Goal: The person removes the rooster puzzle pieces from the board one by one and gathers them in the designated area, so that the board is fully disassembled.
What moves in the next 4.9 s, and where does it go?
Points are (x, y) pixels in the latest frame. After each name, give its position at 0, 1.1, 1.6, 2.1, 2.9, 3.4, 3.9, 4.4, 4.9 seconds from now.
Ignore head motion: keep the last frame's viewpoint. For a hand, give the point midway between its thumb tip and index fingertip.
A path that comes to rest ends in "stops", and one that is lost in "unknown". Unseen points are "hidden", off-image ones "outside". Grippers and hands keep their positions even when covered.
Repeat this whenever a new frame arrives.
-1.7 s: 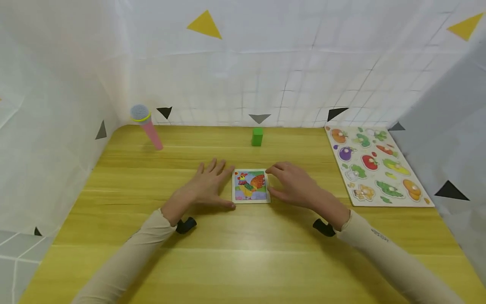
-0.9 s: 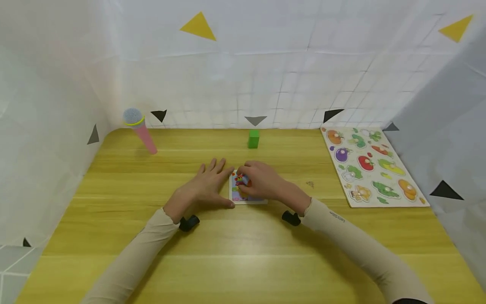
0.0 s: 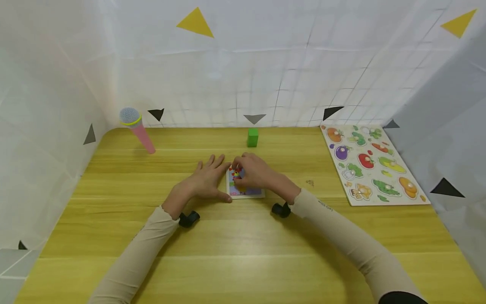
puzzle piece with red and yellow rooster head: (234, 171) (234, 170) (234, 169) (236, 168) (257, 164) (270, 165) (274, 168) stops
right hand: (239, 175) (238, 174) (239, 173) (238, 172) (259, 168) (273, 166) (278, 171) stops

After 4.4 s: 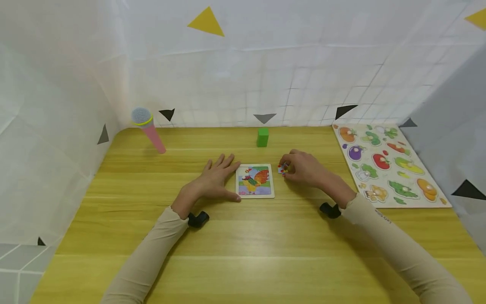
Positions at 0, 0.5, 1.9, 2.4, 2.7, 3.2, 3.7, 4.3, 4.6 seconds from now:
right hand: (287, 172) (289, 171) (258, 173) (250, 178) (248, 180) stops

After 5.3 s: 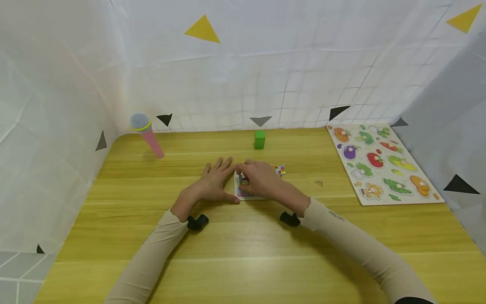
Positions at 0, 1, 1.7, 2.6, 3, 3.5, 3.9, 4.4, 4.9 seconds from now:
puzzle piece with blue and green rooster chest: (243, 179) (252, 178) (273, 175) (290, 171) (294, 170) (292, 172) (284, 175) (281, 180) (281, 182)
right hand: (243, 181) (256, 180) (275, 178) (292, 174) (297, 174) (295, 176) (288, 179) (283, 183) (284, 185)

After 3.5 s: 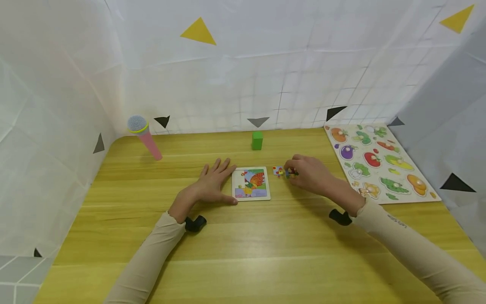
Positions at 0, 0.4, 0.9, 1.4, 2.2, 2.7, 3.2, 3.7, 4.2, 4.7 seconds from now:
puzzle piece with blue and green rooster chest: (289, 172) (282, 175) (278, 180) (279, 182) stops
right hand: (292, 176) (286, 179) (281, 184) (281, 186) (276, 183) (259, 186) (250, 189) (245, 192) stops

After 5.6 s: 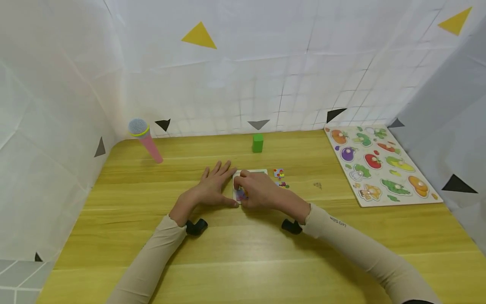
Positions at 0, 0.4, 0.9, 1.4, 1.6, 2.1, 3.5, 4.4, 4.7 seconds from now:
purple corner puzzle piece: (241, 194) (240, 193) (248, 198) (259, 201) (266, 200) (279, 199) (282, 202) stops
right hand: (245, 197) (243, 196) (251, 202) (263, 204) (269, 204) (282, 204) (287, 204) (269, 187) (262, 185)

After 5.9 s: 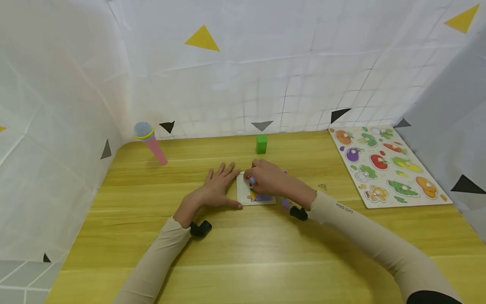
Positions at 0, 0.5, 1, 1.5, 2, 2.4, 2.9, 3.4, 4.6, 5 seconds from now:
light blue edge puzzle piece: (252, 180) (252, 179) (253, 178) (254, 174) (264, 171) (275, 172) (286, 174) (296, 174) stops
right hand: (254, 182) (254, 182) (255, 181) (255, 176) (265, 176) (276, 176) (286, 178) (294, 178) stops

